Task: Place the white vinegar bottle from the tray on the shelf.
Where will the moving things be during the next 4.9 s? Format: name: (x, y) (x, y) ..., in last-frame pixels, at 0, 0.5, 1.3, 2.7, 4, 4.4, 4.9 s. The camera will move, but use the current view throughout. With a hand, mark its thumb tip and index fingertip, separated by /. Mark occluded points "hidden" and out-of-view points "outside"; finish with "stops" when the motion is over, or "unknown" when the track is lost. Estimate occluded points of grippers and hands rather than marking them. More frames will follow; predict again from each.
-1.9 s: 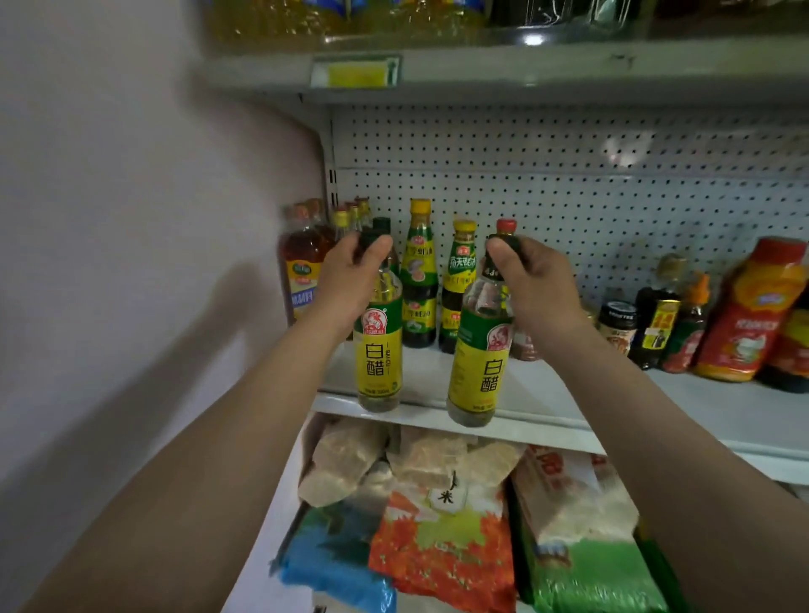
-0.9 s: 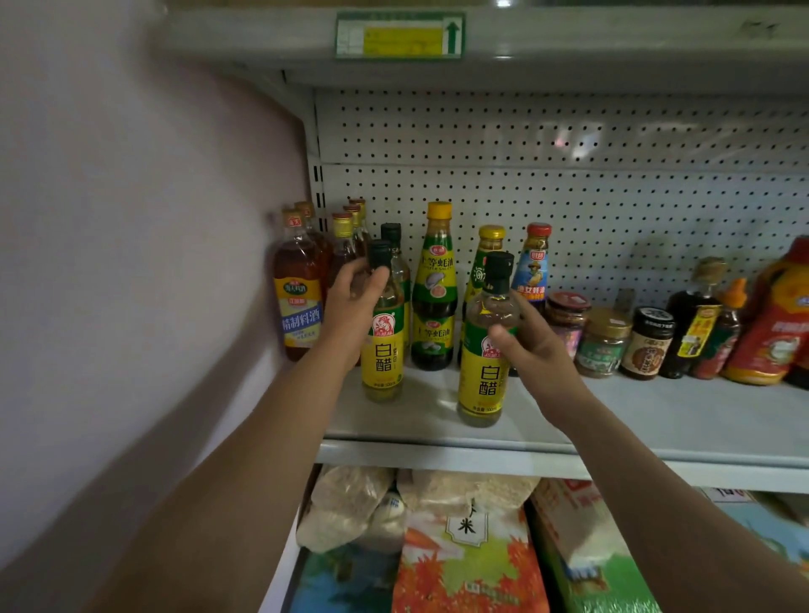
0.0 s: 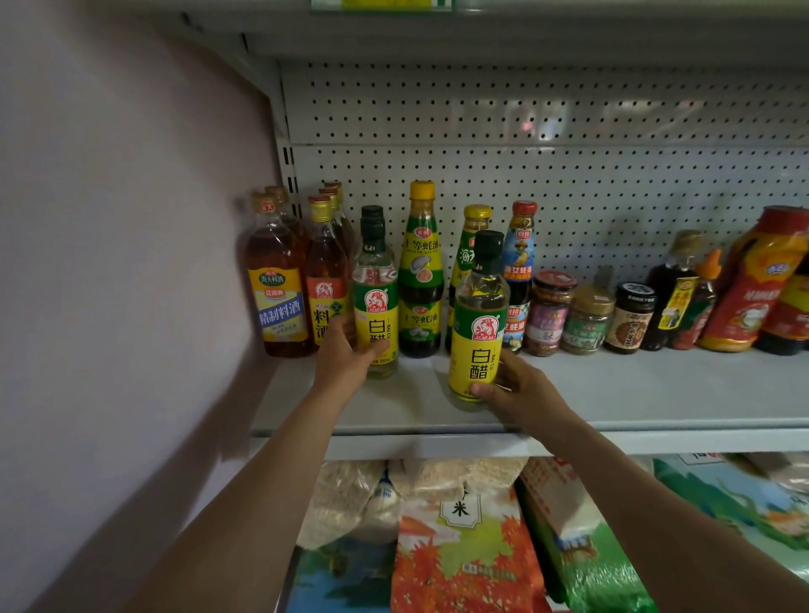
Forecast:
white vinegar bottle with green cap: (479, 326) (418, 330) (377, 326) (375, 300) (374, 291) (380, 295) (380, 295)
left hand: (389, 342)/(361, 318) (409, 289)/(387, 222) (381, 320)/(375, 228) (382, 287)/(371, 208) (380, 281)/(361, 202) (371, 421)/(353, 365) outside/(354, 603)
right hand: (471, 386)/(475, 353) (407, 396)/(427, 359) (375, 387)/(388, 357) (377, 345)/(397, 370) (404, 370)/(427, 344) (444, 439)/(449, 383) outside/(454, 562)

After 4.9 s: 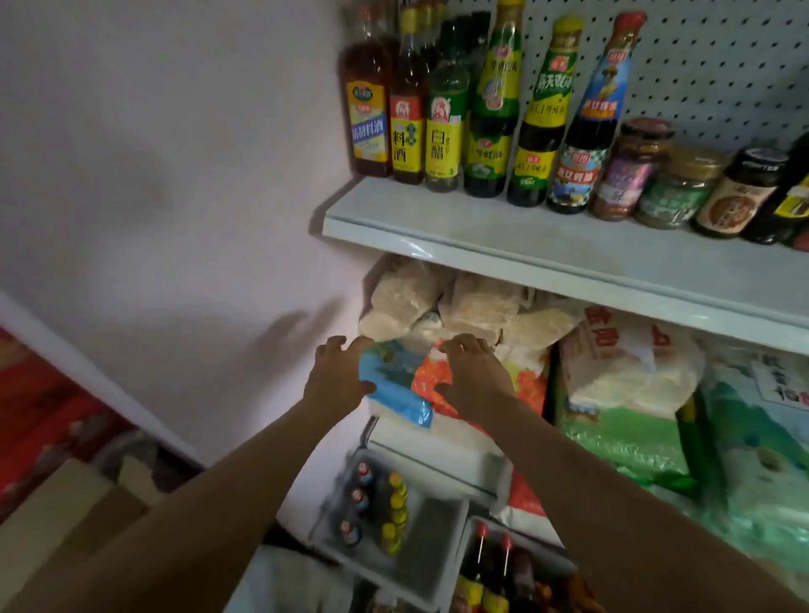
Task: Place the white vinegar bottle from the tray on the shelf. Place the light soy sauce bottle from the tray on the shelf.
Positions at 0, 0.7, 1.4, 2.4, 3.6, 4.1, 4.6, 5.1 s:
tall yellow-capped sauce bottle: (391, 537) (391, 537) (389, 533) (380, 519) (442, 203) (464, 130) (471, 121) (478, 127)
tall yellow-capped sauce bottle: (397, 512) (397, 512) (393, 505) (421, 504) (615, 214) (598, 137) (574, 125) (589, 144)
left hand: (374, 388)/(368, 342) (374, 521)/(365, 499) (397, 543)/(392, 526) (385, 504)/(380, 495) (471, 24)/(466, 34) (504, 6)/(496, 13) (505, 11)/(500, 16) (481, 178)/(468, 141)
right hand: (436, 384)/(443, 345) (417, 502)/(422, 494) (393, 513)/(397, 494) (419, 490)/(421, 480) (676, 5)/(655, 43) (631, 13)/(625, 40) (612, 46)/(602, 55) (553, 195)/(578, 175)

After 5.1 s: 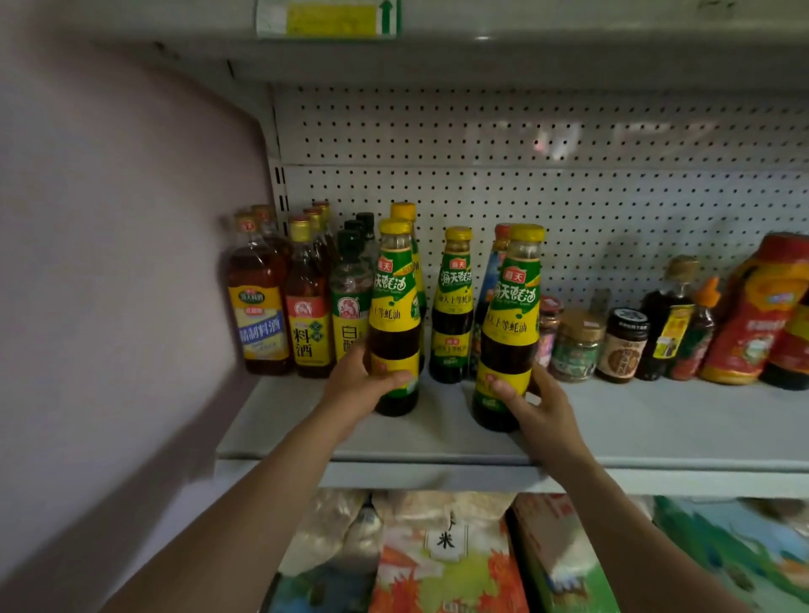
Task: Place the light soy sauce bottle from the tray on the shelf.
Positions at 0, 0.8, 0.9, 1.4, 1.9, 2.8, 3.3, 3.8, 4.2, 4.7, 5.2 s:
tall yellow-capped sauce bottle: (394, 322) (406, 313) (407, 311) (406, 300) (409, 251) stops
tall yellow-capped sauce bottle: (511, 332) (510, 329) (511, 329) (512, 330) (421, 336) (410, 328) (406, 315) (403, 307) (403, 303) (402, 303) (396, 308)
left hand: (412, 374)/(385, 333) (424, 388)/(391, 359) (424, 385)/(392, 357) (425, 375)/(389, 347) (428, 315)/(398, 246) (417, 307)/(401, 221) (412, 294)/(397, 216) (411, 283)/(391, 210) (411, 277)/(388, 208) (411, 277)/(391, 208) (402, 370)/(366, 314)
right hand: (493, 384)/(504, 355) (495, 385)/(504, 363) (495, 385)/(503, 363) (493, 388)/(509, 366) (415, 402)/(433, 375) (406, 392)/(422, 363) (404, 377)/(418, 355) (402, 364)/(421, 378) (403, 359)/(426, 391) (404, 364)/(425, 392) (450, 424)/(476, 381)

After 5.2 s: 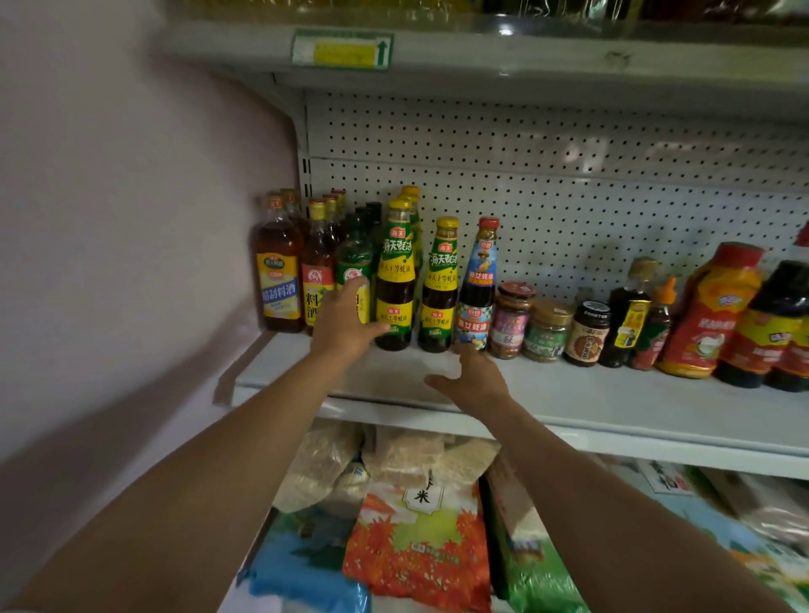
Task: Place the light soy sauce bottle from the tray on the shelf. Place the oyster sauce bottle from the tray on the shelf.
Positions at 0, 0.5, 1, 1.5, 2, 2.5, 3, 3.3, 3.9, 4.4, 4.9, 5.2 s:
red-capped oyster sauce bottle with blue label: hidden outside outside outside outside outside outside outside outside outside (416, 396) (426, 323)
red-capped oyster sauce bottle with blue label: hidden outside outside outside outside outside outside outside outside (454, 612) (523, 399) (521, 326)
left hand: (388, 328)/(363, 281) (382, 524)/(352, 482) outside outside outside outside outside outside outside (375, 508)/(368, 514) (432, 270)/(421, 281) (447, 222)/(438, 235)
right hand: (424, 377)/(452, 348) (438, 520)/(447, 466) outside/(418, 578) outside outside outside outside outside outside (444, 520)/(450, 531) (528, 281)/(533, 288) (531, 227)/(529, 233)

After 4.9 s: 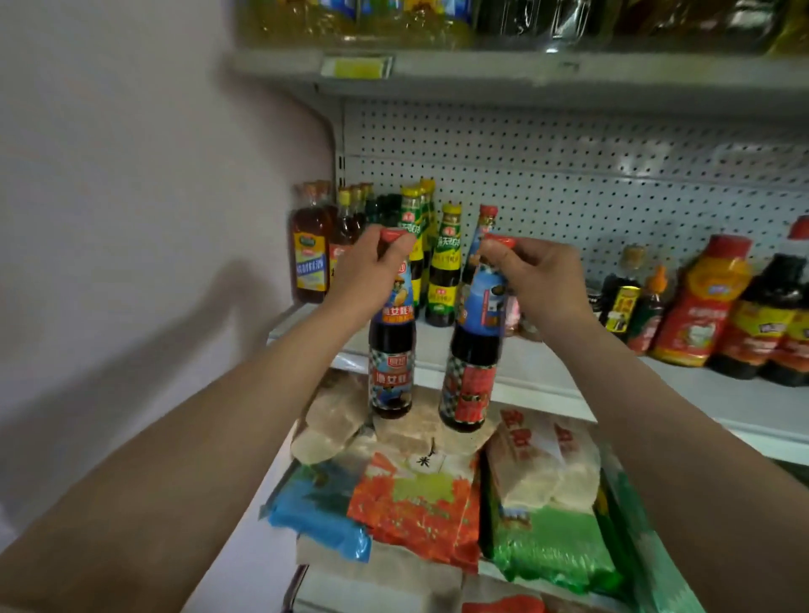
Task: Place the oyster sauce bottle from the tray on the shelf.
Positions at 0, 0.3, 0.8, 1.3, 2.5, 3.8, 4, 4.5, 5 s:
red-capped oyster sauce bottle with blue label: (393, 331) (413, 283) (426, 277) (424, 275) (473, 282) (479, 244) stops
red-capped oyster sauce bottle with blue label: (477, 339) (493, 290) (486, 290) (484, 287) (540, 298) (491, 294) (487, 290) (484, 282) (484, 279)
left hand: (410, 234)/(404, 244) (434, 203)/(429, 214) (452, 217)/(447, 223) (440, 254)/(436, 245) (470, 319)/(455, 303) (501, 282)/(489, 216) (497, 281)/(494, 214) (494, 273)/(492, 212) (476, 283)/(461, 228)
right hand: (483, 244)/(486, 249) (502, 207)/(503, 213) (498, 226)/(501, 227) (469, 279)/(499, 271) (525, 324)/(547, 314) (480, 344)/(494, 330) (476, 342)/(490, 325) (476, 328)/(485, 320) (484, 339)/(499, 329)

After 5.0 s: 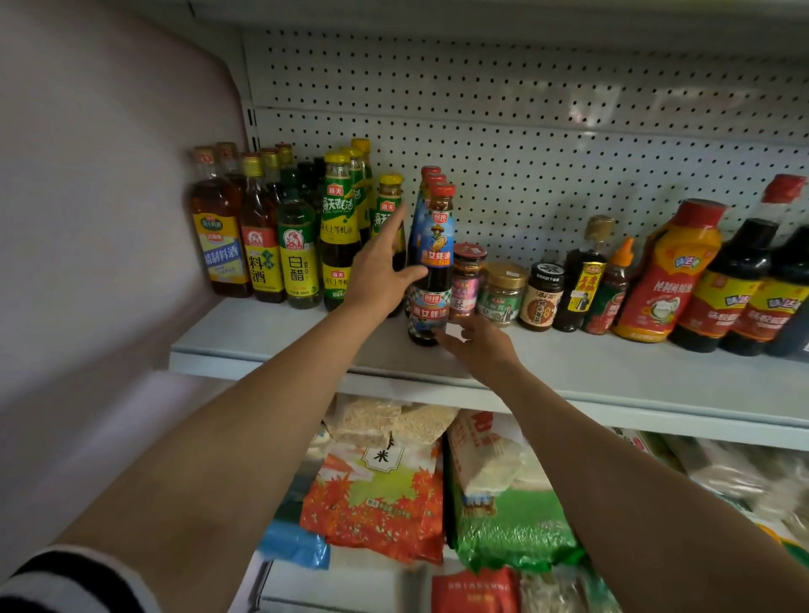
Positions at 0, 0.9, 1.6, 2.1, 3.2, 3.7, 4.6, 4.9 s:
red-capped oyster sauce bottle with blue label: hidden outside outside outside outside outside (305, 369) (399, 308)
short yellow-capped sauce bottle: hidden outside outside outside outside outside (409, 390) (495, 331)
left hand: (422, 271)/(400, 203) (239, 485)/(227, 458) outside/(221, 602) outside outside (263, 580)/(261, 563) (335, 266)/(338, 255) (436, 209)/(435, 204)
right hand: (436, 334)/(453, 318) (267, 493)/(280, 450) outside/(279, 595) outside outside (328, 588)/(330, 589) (426, 295)/(421, 300) (518, 226)/(507, 243)

